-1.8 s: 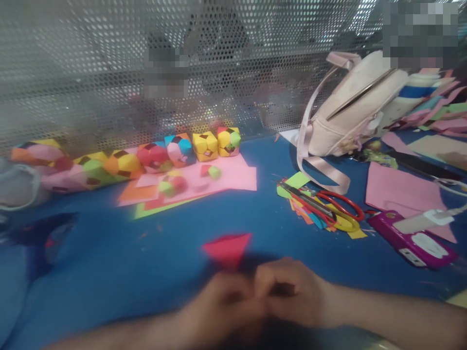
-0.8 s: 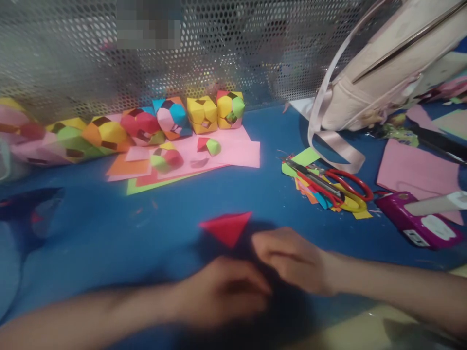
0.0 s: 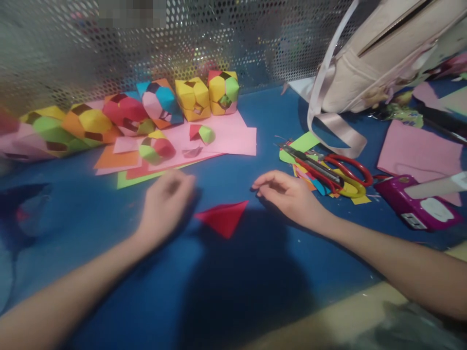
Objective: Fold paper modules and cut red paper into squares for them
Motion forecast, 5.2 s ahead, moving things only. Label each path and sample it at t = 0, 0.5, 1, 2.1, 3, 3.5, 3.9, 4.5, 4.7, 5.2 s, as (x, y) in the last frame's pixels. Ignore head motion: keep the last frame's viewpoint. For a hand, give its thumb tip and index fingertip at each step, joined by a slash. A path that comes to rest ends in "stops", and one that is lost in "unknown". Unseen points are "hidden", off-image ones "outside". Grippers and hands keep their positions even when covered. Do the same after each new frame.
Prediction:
red folded paper: (224, 219) (224, 219) (224, 219) (231, 189) (236, 190) (236, 198) (234, 205) (235, 206) (234, 202) (234, 200)
left hand: (191, 178)/(189, 193) (296, 260)/(248, 264) (295, 269)/(268, 286) (218, 189)/(217, 183) (223, 189)/(223, 181) (222, 194)/(226, 192) (222, 195)/(226, 201) (221, 203)/(217, 214) (223, 198)/(226, 197) (220, 190)/(218, 185)
right hand: (259, 190)/(254, 188) (267, 269)/(249, 252) (304, 187)/(308, 203) (243, 187)/(238, 169) (246, 188)/(236, 173) (242, 191)/(230, 173) (241, 192)/(227, 190) (249, 194)/(241, 197) (251, 187)/(236, 181) (248, 192)/(236, 173)

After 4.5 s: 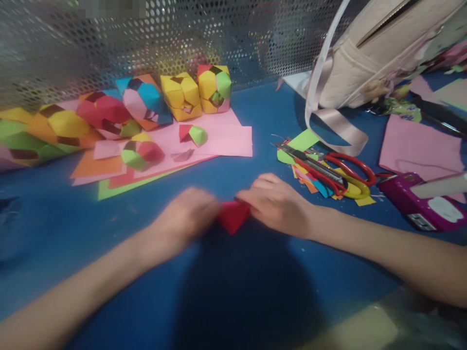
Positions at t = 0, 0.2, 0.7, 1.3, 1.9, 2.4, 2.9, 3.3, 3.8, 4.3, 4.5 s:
red folded paper: (233, 215) (231, 212) (231, 209) (235, 208) (233, 207) (235, 203) (243, 205) (246, 211) (246, 212) (240, 214) (235, 215)
left hand: (217, 212)/(213, 224) (219, 207)/(222, 205) (215, 198)/(213, 192) (215, 201)/(219, 195) (215, 196)/(212, 179) (223, 204)/(212, 173) (225, 208)/(244, 185) (223, 218)/(239, 198) (224, 220)/(239, 210) (219, 214)/(229, 212) (216, 211)/(226, 212)
right hand: (247, 201)/(239, 204) (249, 193)/(232, 187) (246, 199)/(233, 178) (242, 195)/(231, 176) (245, 195)/(232, 183) (246, 192)/(241, 189) (252, 191)/(233, 179) (250, 191)/(243, 199) (254, 195)/(247, 203) (251, 206)/(250, 210) (247, 212)/(249, 216)

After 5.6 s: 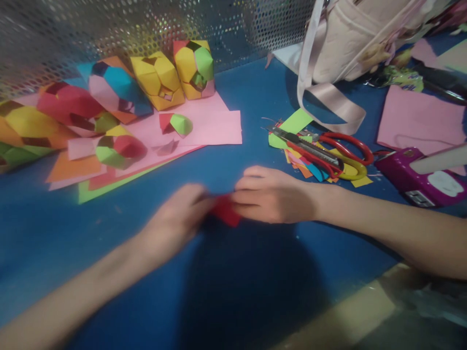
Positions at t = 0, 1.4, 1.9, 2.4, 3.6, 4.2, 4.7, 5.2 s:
red folded paper: (225, 209) (226, 208) (227, 204) (215, 201) (224, 209) (231, 204) (226, 189) (224, 190)
left hand: (204, 209)/(216, 210) (233, 233)/(232, 225) (241, 241)/(233, 223) (244, 240)/(238, 225) (240, 240)/(223, 219) (225, 223)/(213, 206) (209, 195)/(211, 202) (208, 189)/(194, 175)
right hand: (237, 208)/(244, 210) (242, 203)/(253, 209) (251, 191)/(256, 197) (235, 223)/(218, 202) (246, 214)/(231, 196) (266, 187)/(259, 192) (245, 167)/(247, 163) (245, 184)/(244, 187)

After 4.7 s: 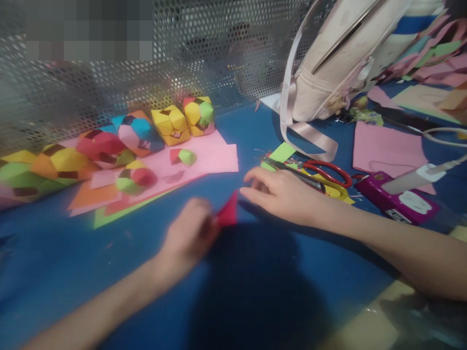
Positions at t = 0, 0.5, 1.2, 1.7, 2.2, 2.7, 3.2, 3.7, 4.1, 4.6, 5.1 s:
red folded paper: (227, 212) (224, 213) (227, 219) (227, 227) (231, 228) (231, 225) (225, 214) (227, 219) (228, 228) (224, 206) (221, 216)
left hand: (212, 218)/(213, 224) (211, 212)/(199, 200) (207, 218)/(211, 201) (209, 222)/(220, 205) (207, 229)/(218, 212) (211, 226)/(217, 211) (209, 215)/(204, 205) (209, 219)/(215, 205) (213, 224)/(222, 214) (206, 208)/(193, 191) (215, 216)/(215, 207)
right hand: (242, 192)/(245, 189) (243, 207)/(242, 210) (241, 211)/(229, 205) (236, 215)/(221, 217) (246, 211)/(245, 221) (246, 204)/(236, 204) (236, 212)/(226, 189) (241, 211)/(221, 199) (236, 216)/(224, 217) (235, 207)/(227, 196) (230, 208)/(225, 197)

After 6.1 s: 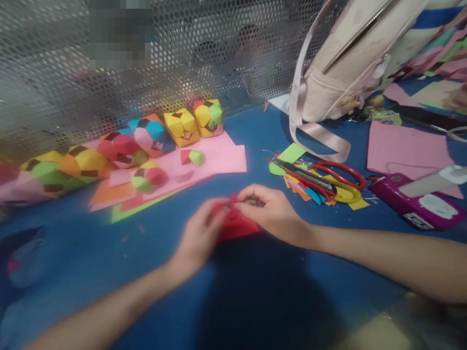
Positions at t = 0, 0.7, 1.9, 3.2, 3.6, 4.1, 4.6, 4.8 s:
red folded paper: (236, 222) (231, 222) (232, 221) (232, 227) (232, 226) (233, 226) (231, 230) (231, 230)
left hand: (225, 210)/(230, 204) (227, 212)/(229, 215) (225, 211)/(225, 216) (227, 216)/(235, 219) (222, 218)/(235, 214) (222, 222)/(232, 214) (225, 223)/(231, 223) (226, 223)/(233, 223)
right hand: (234, 205)/(237, 207) (232, 215)/(234, 214) (237, 198)/(231, 201) (239, 214)/(230, 222) (242, 214)/(230, 223) (241, 211)/(231, 219) (240, 217)/(233, 226) (239, 220)/(231, 228)

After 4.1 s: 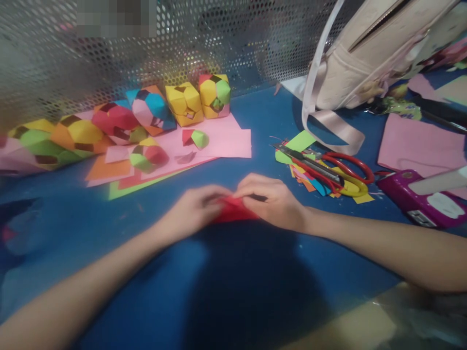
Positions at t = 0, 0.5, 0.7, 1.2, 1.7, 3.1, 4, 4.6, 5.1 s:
left hand: (222, 206)/(233, 199) (225, 207)/(231, 207) (227, 207)/(233, 207) (234, 204)/(232, 208) (230, 201)/(228, 202) (226, 203)/(233, 196) (226, 198)/(231, 195) (231, 203)/(232, 209) (229, 202)/(229, 206)
right hand: (243, 196)/(232, 203) (242, 201)/(234, 210) (241, 204)/(232, 212) (243, 204)/(232, 211) (239, 201)/(235, 201) (238, 199)/(235, 204) (240, 196)/(237, 201) (238, 199)/(235, 206) (237, 195)/(230, 204)

